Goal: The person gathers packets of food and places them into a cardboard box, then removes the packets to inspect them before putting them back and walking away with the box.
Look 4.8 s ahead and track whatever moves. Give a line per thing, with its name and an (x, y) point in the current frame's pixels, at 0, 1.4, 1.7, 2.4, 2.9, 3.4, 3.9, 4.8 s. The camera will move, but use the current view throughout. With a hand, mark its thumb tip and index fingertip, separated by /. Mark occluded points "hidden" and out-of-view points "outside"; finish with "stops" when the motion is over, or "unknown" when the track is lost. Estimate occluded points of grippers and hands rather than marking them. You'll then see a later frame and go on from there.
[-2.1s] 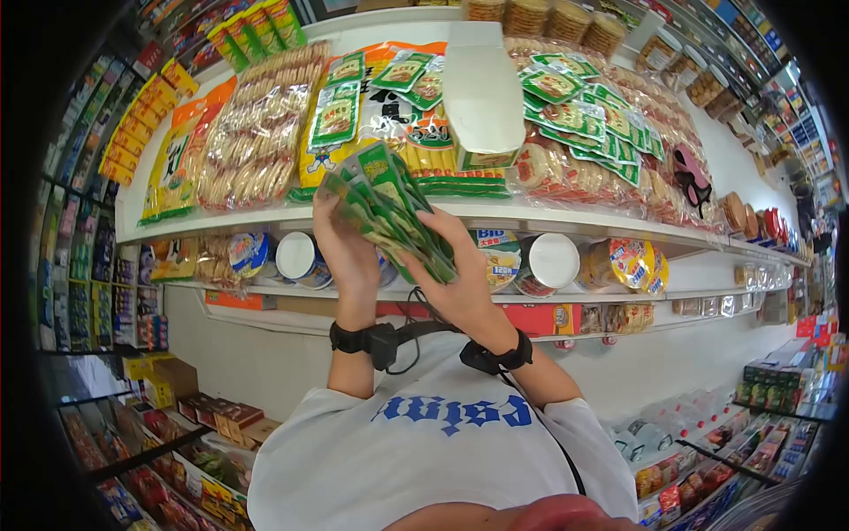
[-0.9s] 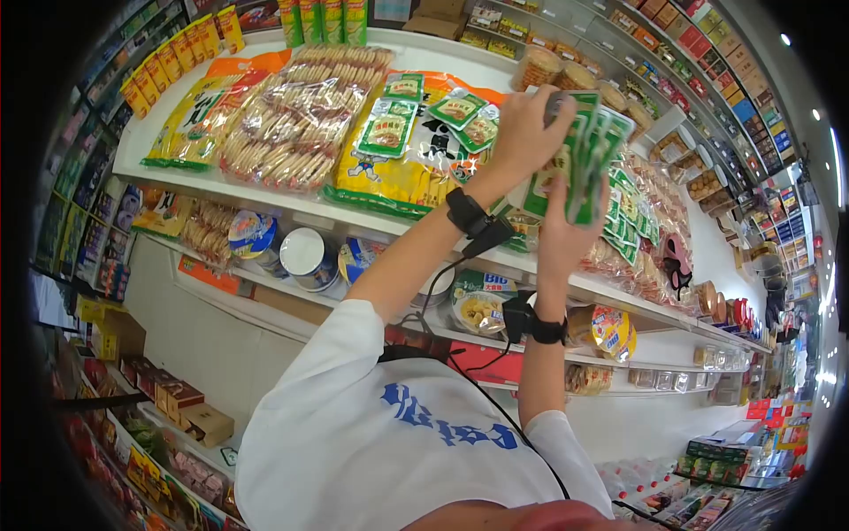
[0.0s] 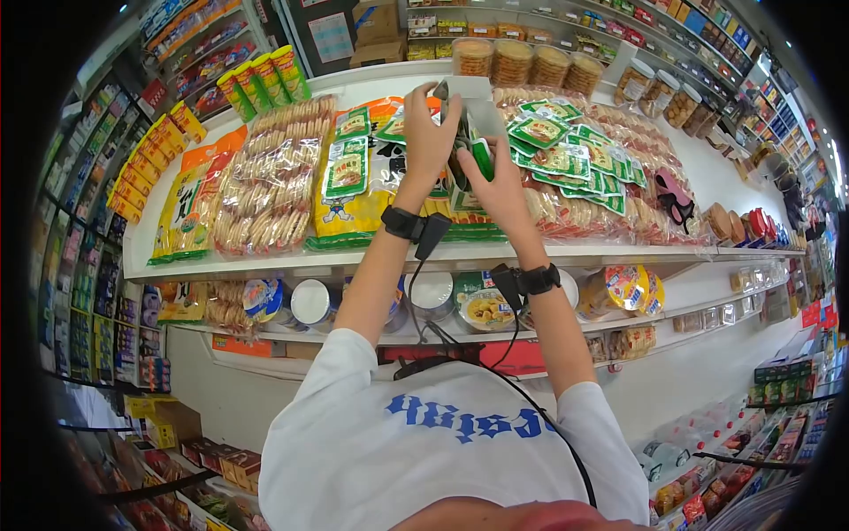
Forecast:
left hand: (458, 98)/(435, 86) (438, 126)/(442, 123) (440, 126)/(449, 126) (440, 121)/(455, 123) (460, 130)/(453, 121) stops
right hand: (460, 153)/(479, 141) (448, 171)/(482, 133) (458, 166)/(480, 127) (477, 174)/(482, 135) (461, 163)/(487, 138) (492, 162)/(491, 137) (483, 164)/(500, 151) (488, 161)/(500, 142)

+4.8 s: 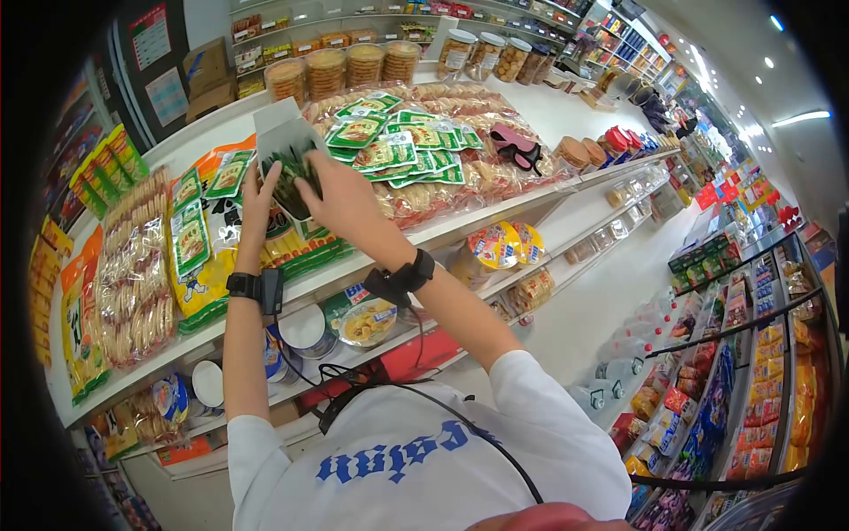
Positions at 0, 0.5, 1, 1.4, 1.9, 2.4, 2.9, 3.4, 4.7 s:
small bunch of green food packets: (229, 174) (229, 174) (229, 174) (229, 174) (229, 174) (229, 174) (229, 174) (229, 174) (372, 264)
left hand: (274, 164)/(268, 151) (283, 170)/(273, 155) (286, 172)/(271, 152) (286, 172)/(271, 150) (300, 179)/(269, 147) (290, 178)/(267, 150) (290, 186)/(261, 148) (265, 161)/(255, 148) (238, 172)/(226, 149)
right hand: (303, 183)/(310, 160) (303, 191)/(313, 163) (308, 172)/(304, 158) (318, 166)/(330, 164) (316, 175)/(323, 166) (297, 173)/(297, 155) (312, 178)/(324, 171) (322, 183)/(326, 166) (396, 272)/(379, 257)

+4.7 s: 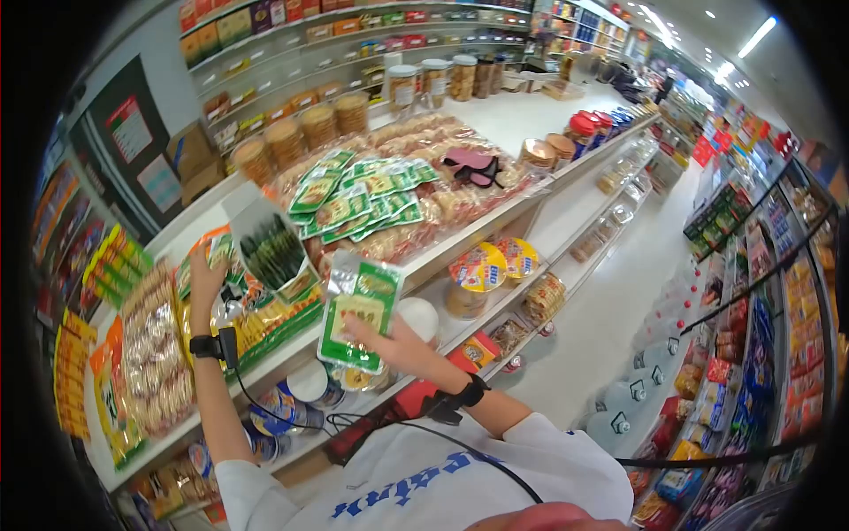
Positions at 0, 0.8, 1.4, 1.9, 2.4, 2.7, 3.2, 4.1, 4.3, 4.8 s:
small bunch of green food packets: (359, 313) (375, 316) (355, 293) (345, 332) (341, 335) (339, 349) (354, 335) (378, 329) (367, 334) (345, 350)
green food packet: hidden (186, 245) (319, 292) (327, 329) (306, 351) (297, 367) (326, 339) (362, 324) hidden hidden
green food packet: (186, 276) (186, 276) (186, 276) (186, 276) (186, 276) (186, 276) (186, 276) (170, 277) (340, 319) (324, 333)
left hand: (223, 254)/(209, 236) (191, 267)/(179, 248) (344, 352)/(329, 294) (342, 353)/(320, 319) (333, 350)/(304, 317) (325, 360)/(300, 330) (318, 348)/(302, 294) (168, 290)/(162, 280) (337, 366)/(337, 352) (316, 361)/(287, 336)
right hand: (349, 322)/(338, 310) (370, 318)/(360, 313) (334, 333)/(332, 290) (325, 329)/(327, 283) (324, 308)/(318, 271) (301, 332)/(296, 289) (336, 309)/(330, 299) (372, 299)/(364, 297) (353, 312)/(351, 298) (331, 327)/(329, 311)

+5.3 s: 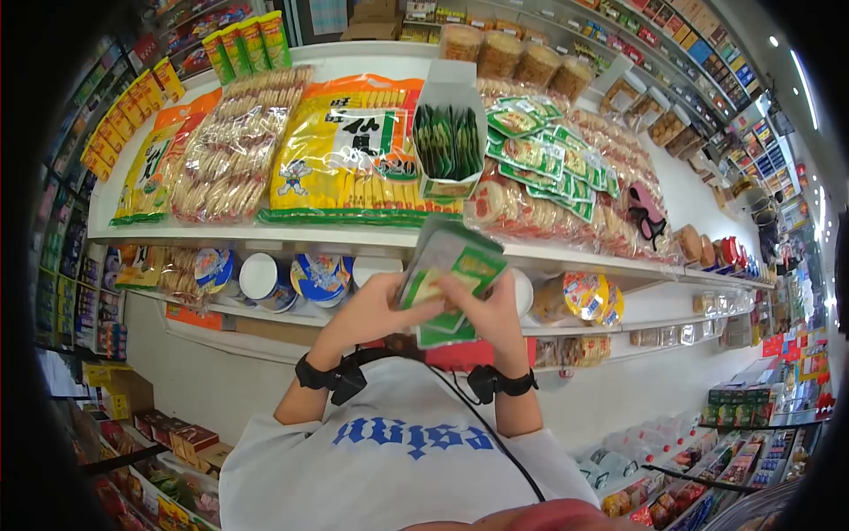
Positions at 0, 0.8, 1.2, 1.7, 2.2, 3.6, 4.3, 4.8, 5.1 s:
small bunch of green food packets: (451, 283) (482, 255) (488, 245) (496, 264) (505, 282) (543, 166) (493, 96) (486, 101) (474, 112)
left hand: (438, 306)/(440, 285) (426, 250)/(438, 219) (448, 269)/(453, 246) (452, 284)/(457, 259) (460, 303)/(468, 265) (474, 185)/(477, 137) (467, 189)/(473, 149) (464, 189)/(466, 159) (464, 189)/(468, 152)
right hand: (439, 280)/(450, 252) (458, 259)/(483, 234) (473, 246)/(484, 229) (573, 271)/(582, 236) (554, 295)/(587, 255) (533, 150)/(563, 140) (488, 111)/(504, 89) (482, 120)/(495, 100) (479, 129)/(493, 101)

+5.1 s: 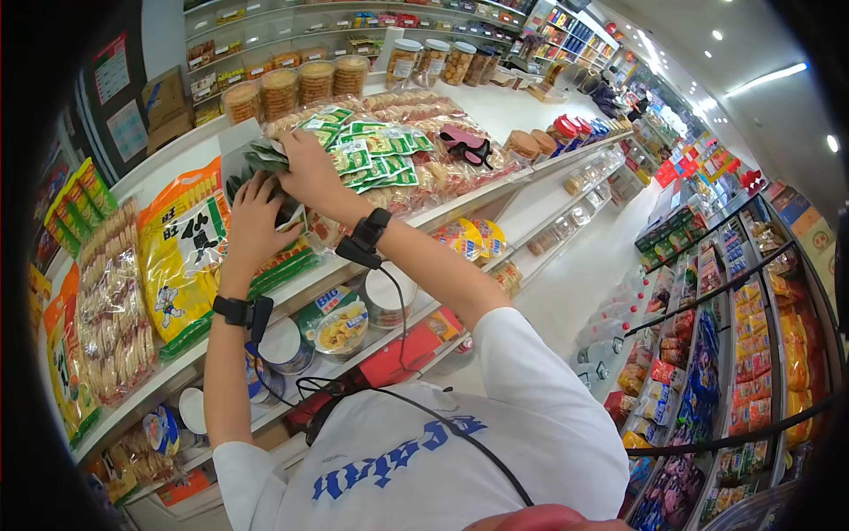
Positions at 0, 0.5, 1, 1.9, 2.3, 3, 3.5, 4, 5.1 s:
small bunch of green food packets: (268, 158) (268, 150) (272, 161) (270, 163) (274, 164) (283, 181) (275, 167) (276, 171) (278, 176)
left hand: (297, 225)/(283, 193) (297, 221)/(276, 174) (295, 222)/(272, 182) (298, 219)/(271, 167) (299, 220)/(263, 165) (299, 221)/(283, 168) (305, 211)/(272, 162) (304, 212)/(268, 168) (304, 210)/(282, 165)
right hand: (280, 168)/(279, 139) (273, 173)/(293, 139) (271, 173)/(287, 159) (278, 160)/(284, 154) (282, 165)/(293, 159) (298, 185)/(309, 177) (285, 150)/(285, 141) (278, 169)/(287, 159) (296, 184)/(304, 178)

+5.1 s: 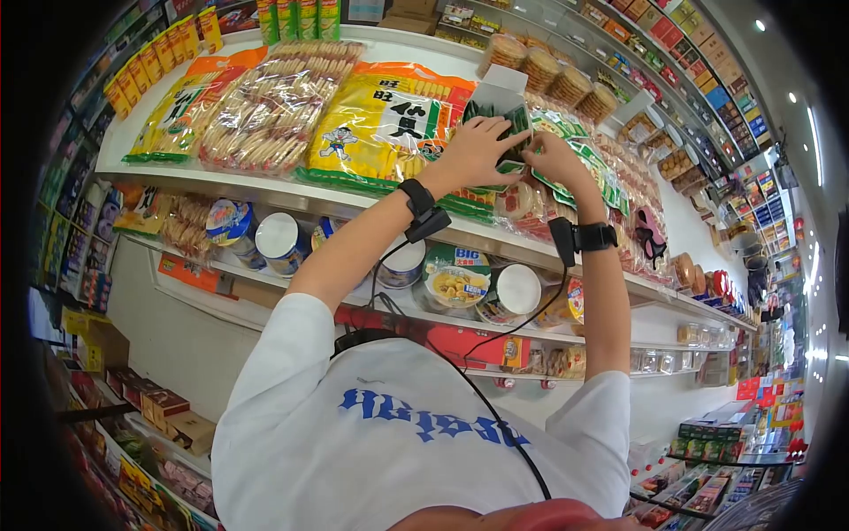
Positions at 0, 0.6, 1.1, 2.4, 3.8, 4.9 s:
white cardboard box: (496, 119) (496, 121) (497, 120) (497, 135) (502, 131) (490, 137)
thick stack of green food packets: (494, 119) (491, 117) (492, 117) (489, 139) (496, 137) (485, 148)
left hand: (519, 178)/(530, 131) (520, 176)/(524, 118) (522, 178)/(526, 124) (501, 127)/(492, 110) (498, 150)/(481, 119) (492, 193)/(462, 130)
right hand: (525, 153)/(532, 154) (538, 125)/(541, 123) (526, 135)/(536, 138) (503, 132)/(524, 118) (492, 161)/(523, 142) (492, 166)/(511, 149)

